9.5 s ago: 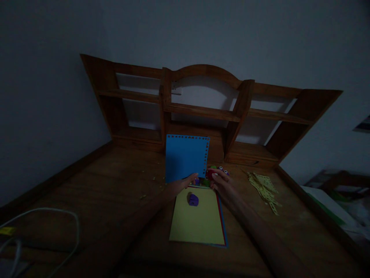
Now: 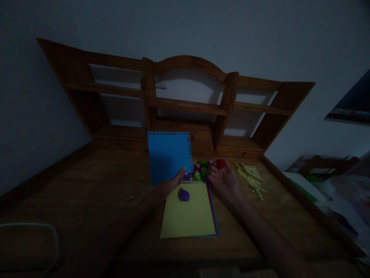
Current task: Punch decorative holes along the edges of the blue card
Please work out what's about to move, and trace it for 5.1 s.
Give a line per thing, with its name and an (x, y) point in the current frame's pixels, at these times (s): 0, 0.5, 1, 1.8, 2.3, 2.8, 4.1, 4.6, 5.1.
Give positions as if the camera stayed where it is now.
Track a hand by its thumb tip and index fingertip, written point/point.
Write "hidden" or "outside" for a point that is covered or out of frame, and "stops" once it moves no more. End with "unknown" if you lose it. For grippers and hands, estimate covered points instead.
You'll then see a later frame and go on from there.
red craft punch: (220, 164) (210, 164) (204, 167) (193, 174) (193, 175) (193, 175) (196, 177) (196, 175) (193, 178)
right hand: (221, 159)/(219, 166) (214, 161)/(212, 167) (205, 168)/(204, 166) (195, 180)/(196, 172) (193, 181)/(196, 173) (194, 183)/(196, 173) (195, 179)/(194, 176) (196, 177)/(195, 173) (194, 180)/(193, 174)

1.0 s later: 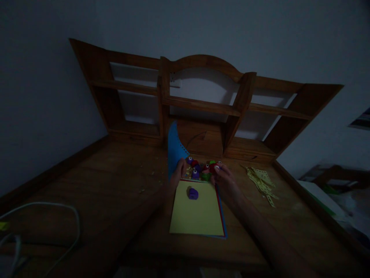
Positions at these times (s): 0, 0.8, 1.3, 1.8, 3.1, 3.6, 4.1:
blue card with punched edges: (175, 151) (179, 158) (179, 158) (179, 158) (186, 159) stops
red craft punch: (214, 168) (203, 174) (203, 174) (203, 174) (206, 176) (207, 175) (203, 178)
left hand: (185, 160)/(185, 171) (199, 166)/(195, 180) (200, 166)/(193, 180) (201, 168)/(194, 182) (201, 176)/(198, 186) unknown
right hand: (216, 168)/(214, 166) (206, 179)/(207, 171) (204, 181)/(206, 172) (204, 182)/(206, 172) (206, 179)/(205, 176) (207, 177)/(205, 173) (204, 180)/(203, 174)

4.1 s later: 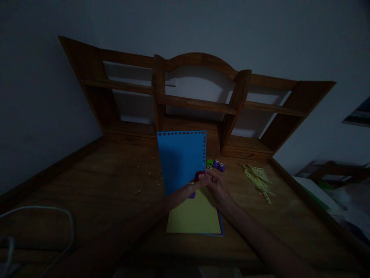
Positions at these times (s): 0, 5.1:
blue card with punched edges: (183, 159) (170, 152)
purple craft punch: (221, 167) (230, 160)
left hand: (207, 180)/(204, 181) (187, 163)/(183, 170)
right hand: (201, 178)/(200, 172) (226, 159)/(227, 158)

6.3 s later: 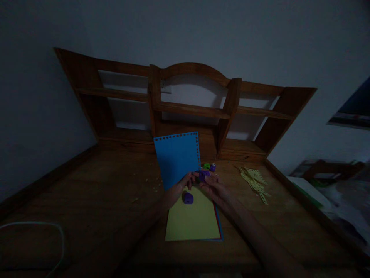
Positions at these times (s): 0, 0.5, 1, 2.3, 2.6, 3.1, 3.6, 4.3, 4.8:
blue card with punched edges: (178, 158) (182, 156) hidden (181, 157) (182, 158) (182, 158) (183, 159) (187, 160) (188, 161)
purple craft punch: (203, 176) (212, 169) (204, 174) (202, 176) stops
right hand: (204, 178)/(201, 171) (209, 173)/(207, 167) (202, 178)/(200, 172) (199, 181)/(203, 175) (199, 181)/(203, 175) (198, 182)/(203, 175) (199, 182)/(204, 175) (200, 182)/(201, 175) (201, 182)/(201, 177)

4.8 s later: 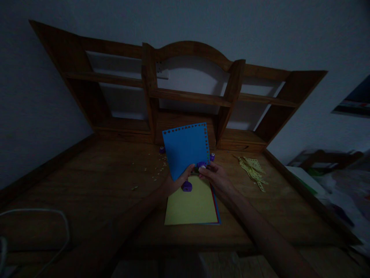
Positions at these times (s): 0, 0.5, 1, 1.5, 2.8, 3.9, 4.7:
blue card with punched edges: (187, 150) (187, 150) (187, 150) (190, 151) (190, 151) (175, 143) (175, 143)
purple craft punch: (201, 166) (202, 166) (202, 166) (203, 166) (202, 166) (207, 164) (211, 161)
left hand: (193, 166)/(189, 174) (194, 167)/(189, 174) (194, 167)/(189, 174) (193, 169)/(190, 174) (194, 166)/(191, 173) (187, 159)/(188, 168) (187, 159)/(188, 168)
right hand: (199, 170)/(200, 165) (198, 171)/(200, 167) (199, 170)/(201, 166) (201, 169)/(202, 167) (200, 169)/(200, 165) (209, 157)/(202, 162) (212, 156)/(207, 160)

